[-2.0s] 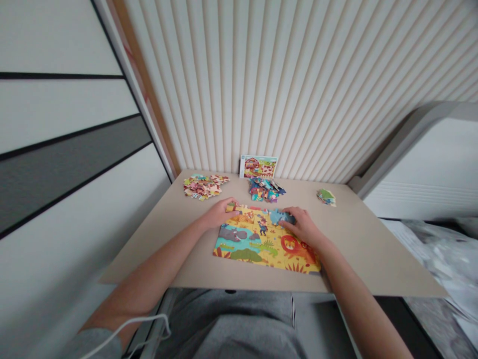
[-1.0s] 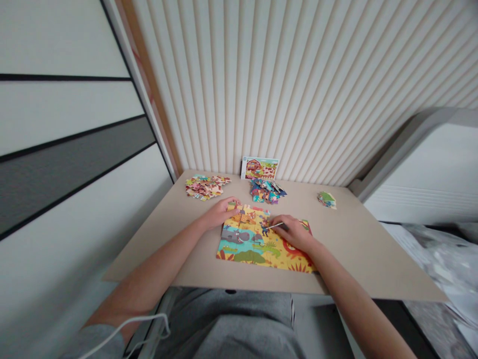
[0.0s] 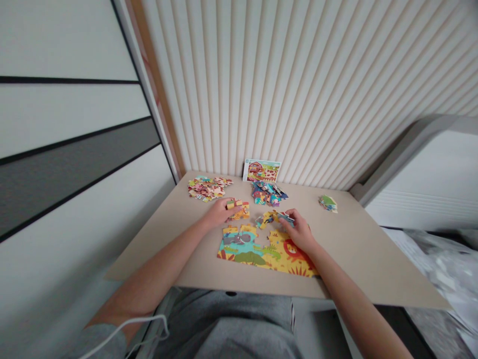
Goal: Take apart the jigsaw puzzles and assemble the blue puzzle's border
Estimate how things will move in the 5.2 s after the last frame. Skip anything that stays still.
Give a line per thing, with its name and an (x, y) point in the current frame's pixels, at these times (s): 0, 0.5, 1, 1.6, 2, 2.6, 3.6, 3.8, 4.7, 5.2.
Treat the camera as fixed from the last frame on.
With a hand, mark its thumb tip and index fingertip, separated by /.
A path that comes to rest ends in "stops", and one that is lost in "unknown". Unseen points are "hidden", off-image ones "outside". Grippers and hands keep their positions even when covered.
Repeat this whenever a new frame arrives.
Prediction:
yellow safari jigsaw puzzle: (267, 248) (268, 248) (267, 249) (269, 251) (269, 254) (270, 257) (271, 260) (270, 257) (274, 246) (277, 247)
left hand: (242, 208)/(238, 209) (259, 228)/(258, 225) (235, 240)/(237, 231) (243, 229)/(242, 221) (249, 230)/(249, 221) (250, 231)/(250, 222) (247, 239)/(245, 228) (248, 226)/(244, 219) (247, 213)/(245, 209) (260, 216)/(261, 211)
right hand: (282, 220)/(284, 218) (278, 221)/(279, 215) (276, 228)/(273, 213) (287, 231)/(284, 211) (281, 232)/(281, 212) (279, 229)/(274, 216) (276, 230)/(273, 222) (277, 229)/(274, 221) (278, 225)/(278, 219) (273, 227)/(273, 218)

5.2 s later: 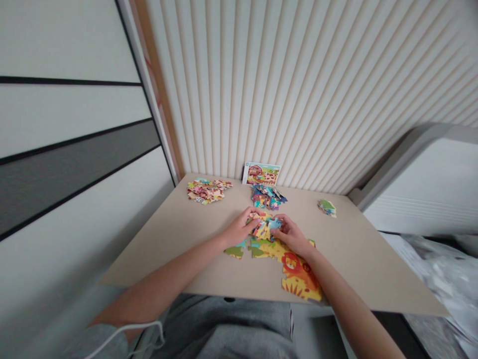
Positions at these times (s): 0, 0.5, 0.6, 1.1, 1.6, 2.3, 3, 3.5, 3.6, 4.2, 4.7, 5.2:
yellow safari jigsaw puzzle: (276, 251) (281, 253) (282, 255) (281, 253) (283, 254) (279, 246) (273, 237) (269, 236) (269, 236) (272, 242) stops
left hand: (260, 220)/(261, 215) (256, 229)/(261, 212) (250, 226)/(256, 218) (235, 244)/(241, 227) (241, 233)/(242, 227) (242, 234)/(242, 227) (243, 226)/(246, 217) (247, 228)/(252, 220) (247, 228)/(253, 221) (253, 252)/(262, 227) (250, 239)/(259, 227) (254, 252)/(261, 231)
right hand: (273, 231)/(273, 222) (294, 220)/(294, 209) (307, 217)/(310, 206) (307, 220)/(305, 215) (311, 215)/(314, 210) (290, 232)/(289, 224) (298, 218)/(299, 217) (315, 211)/(314, 218) (319, 211)/(317, 217) (275, 237)/(271, 222) (275, 238)/(269, 227) (276, 241)/(271, 227)

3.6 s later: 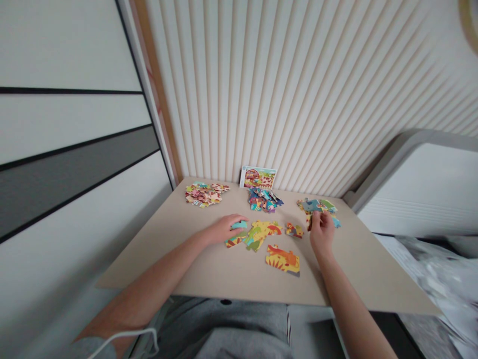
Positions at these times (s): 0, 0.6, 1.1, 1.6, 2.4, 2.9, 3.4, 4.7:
yellow safari jigsaw puzzle: (265, 238) (269, 244) (268, 246) (270, 245) (278, 242) (265, 235) (260, 233) (303, 221)
left hand: (244, 231)/(249, 223) (250, 254)/(259, 230) (247, 241)/(255, 229) (251, 254)/(257, 233) (241, 243)/(242, 226) (252, 249)/(254, 229) (250, 250)/(254, 218) (246, 235)/(253, 226)
right hand: (313, 213)/(312, 219) (272, 239)/(268, 224) (271, 240)/(266, 229) (273, 243)/(267, 229) (284, 263)/(283, 250) (278, 233)/(280, 221) (274, 230)/(275, 219) (291, 240)/(284, 231)

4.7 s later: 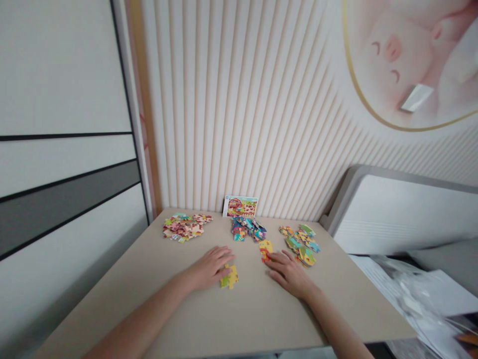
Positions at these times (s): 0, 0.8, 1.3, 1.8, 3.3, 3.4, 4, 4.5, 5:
yellow safari jigsaw puzzle: (284, 249) (298, 242) (299, 243) hidden (299, 231) (298, 231) (301, 236) (299, 231) (298, 231)
left hand: (229, 271)/(236, 259) (229, 273)/(236, 263) (229, 272)/(236, 263) (227, 283)/(236, 265) (231, 284)/(233, 269) (231, 282)/(234, 266) (238, 275)/(247, 263) (230, 268)/(234, 265) (230, 268)/(234, 266)
right hand: (275, 271)/(268, 261) (280, 247)/(279, 238) (274, 252)/(278, 246) unknown

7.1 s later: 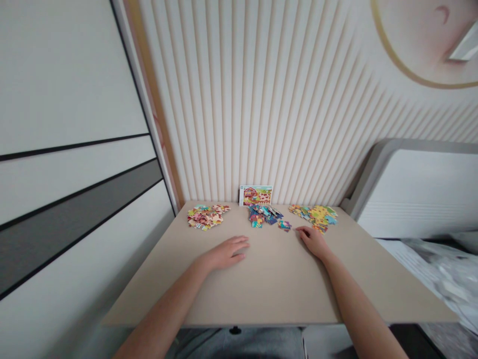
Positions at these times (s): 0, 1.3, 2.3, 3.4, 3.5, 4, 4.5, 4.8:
pile of blue puzzle pieces: (266, 216) (266, 216) (266, 216) (264, 229) (263, 231) (264, 239) (263, 242) (262, 243)
left hand: (244, 257)/(251, 247) (244, 257)/(252, 247) (249, 242)/(253, 232) (263, 216)/(264, 214) (262, 215)/(263, 212) (262, 214)/(265, 214) stops
right hand: (301, 233)/(296, 231) (301, 234)/(295, 232) (292, 227)/(291, 226) (269, 222)/(266, 218) (270, 221)/(266, 217) (272, 219)/(267, 214) (273, 218)/(267, 221) (273, 217)/(267, 221)

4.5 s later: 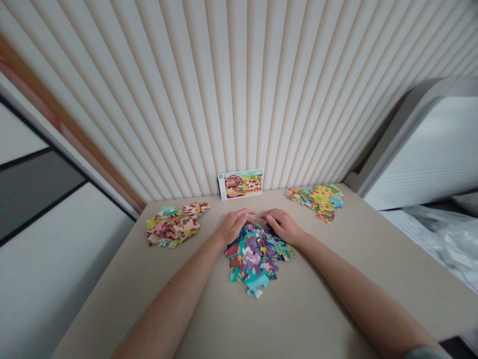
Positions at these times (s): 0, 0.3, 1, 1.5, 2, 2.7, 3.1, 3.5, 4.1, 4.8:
pile of blue puzzle pieces: (256, 256) (256, 257) (256, 286) (256, 278) stops
stack of puzzle picture cards: (241, 183) (241, 183) (241, 183) (241, 183) (239, 195) (237, 215) (241, 212) (245, 214) (251, 188) (250, 188)
left hand: (248, 214)/(257, 214) (248, 216)/(255, 215) (250, 262)/(257, 242) (244, 249)/(250, 237) (232, 232)/(239, 227) (221, 225)/(224, 223) (228, 231)/(229, 224) (226, 227)/(229, 222) (223, 225)/(231, 227) (239, 244)/(243, 245)
right hand: (268, 219)/(259, 220) (268, 216)/(259, 218) (262, 247)/(257, 243) (265, 200)/(266, 192) (260, 197)/(261, 194) (268, 219)/(264, 209) (265, 221)/(266, 200) (265, 220)/(264, 205) (265, 192)/(268, 189) (275, 214)/(270, 206)

